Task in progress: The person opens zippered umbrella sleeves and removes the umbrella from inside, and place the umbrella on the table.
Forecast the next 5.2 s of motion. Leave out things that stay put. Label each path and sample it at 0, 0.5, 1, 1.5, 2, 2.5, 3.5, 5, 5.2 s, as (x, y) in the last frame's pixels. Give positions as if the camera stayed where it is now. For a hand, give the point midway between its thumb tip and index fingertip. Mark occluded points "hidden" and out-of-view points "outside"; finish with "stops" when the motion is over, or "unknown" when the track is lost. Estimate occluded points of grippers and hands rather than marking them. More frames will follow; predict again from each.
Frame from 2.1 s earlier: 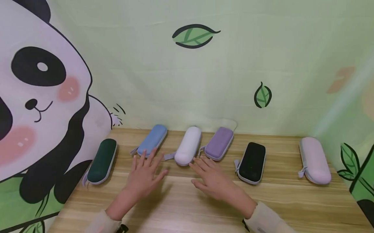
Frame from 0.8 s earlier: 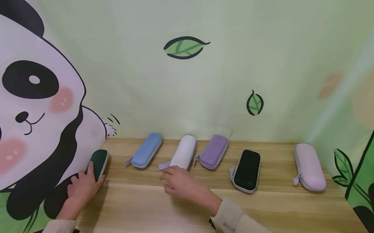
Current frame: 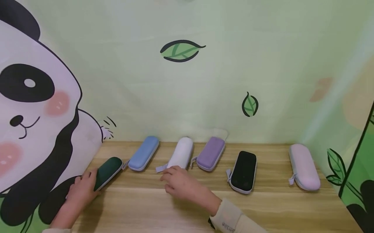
dark green zippered umbrella case: (100, 178) (115, 195) (120, 196) (123, 194) (131, 201) (137, 196) (136, 195) (139, 197) (142, 199)
left hand: (104, 176) (115, 185) (115, 178) (122, 180) (140, 181) (148, 182) (146, 181) (148, 185) (149, 188)

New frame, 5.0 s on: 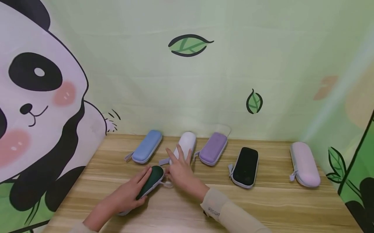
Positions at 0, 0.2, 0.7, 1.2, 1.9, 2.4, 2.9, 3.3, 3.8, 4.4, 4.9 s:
dark green zippered umbrella case: (143, 188) (146, 190) (146, 193) (151, 194) (159, 186) (160, 184) (160, 188) (161, 188) (160, 193) (159, 194) (151, 198)
left hand: (151, 177) (153, 181) (156, 186) (159, 189) (161, 176) (166, 181) (165, 185) (165, 188) (164, 192) (165, 179) (168, 174)
right hand: (166, 171) (169, 171) (173, 169) (174, 172) (173, 195) (173, 195) (172, 181) (171, 171) (173, 167) (174, 170) (174, 177)

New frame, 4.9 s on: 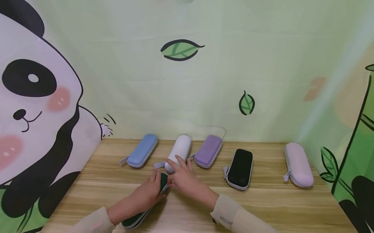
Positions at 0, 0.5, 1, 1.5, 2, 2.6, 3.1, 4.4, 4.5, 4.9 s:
dark green zippered umbrella case: (146, 201) (147, 197) (150, 193) (156, 188) (156, 189) (154, 191) (155, 191) stops
left hand: (163, 177) (165, 191) (159, 185) (166, 185) (166, 186) (164, 188) (164, 189) (159, 188) (158, 186) (157, 185)
right hand: (169, 180) (174, 176) (177, 182) (176, 193) (175, 195) (171, 185) (163, 170) (169, 162) (170, 162) (173, 163)

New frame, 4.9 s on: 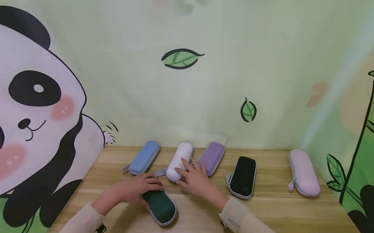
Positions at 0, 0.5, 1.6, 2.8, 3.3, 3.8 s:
dark green zippered umbrella case: (158, 201) (144, 199) (147, 200) (146, 197) (137, 201) (135, 202)
left hand: (158, 193) (149, 188) (155, 197) (145, 187) (135, 205) (136, 210)
right hand: (175, 170) (172, 169) (168, 168) (164, 173) (157, 177) (149, 179)

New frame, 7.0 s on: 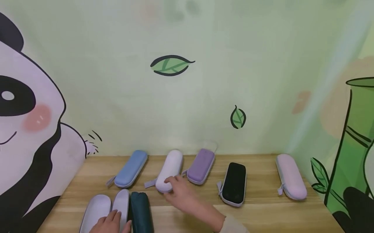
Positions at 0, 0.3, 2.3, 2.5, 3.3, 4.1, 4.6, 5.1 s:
dark green zippered umbrella case: (109, 216) (108, 219) hidden (72, 181) (85, 164) (82, 169) stops
dark green folded umbrella: (142, 214) (143, 217) hidden (98, 183) (108, 166) stops
left hand: (131, 211) (140, 206) unknown
right hand: (165, 184) (189, 169) (198, 170) (198, 170) (195, 172) (192, 173) (189, 175) (188, 175)

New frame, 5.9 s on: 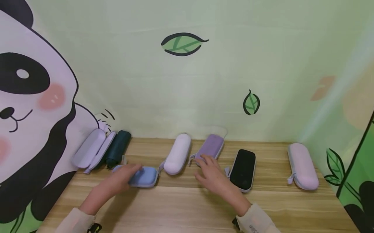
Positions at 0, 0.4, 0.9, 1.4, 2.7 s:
light blue zippered umbrella case: (135, 176) (137, 184) (138, 184) (138, 185) (130, 187)
left hand: (138, 171) (142, 178) (139, 167) (144, 167) (142, 176)
right hand: (192, 162) (191, 163) (192, 163) (190, 164) (182, 170)

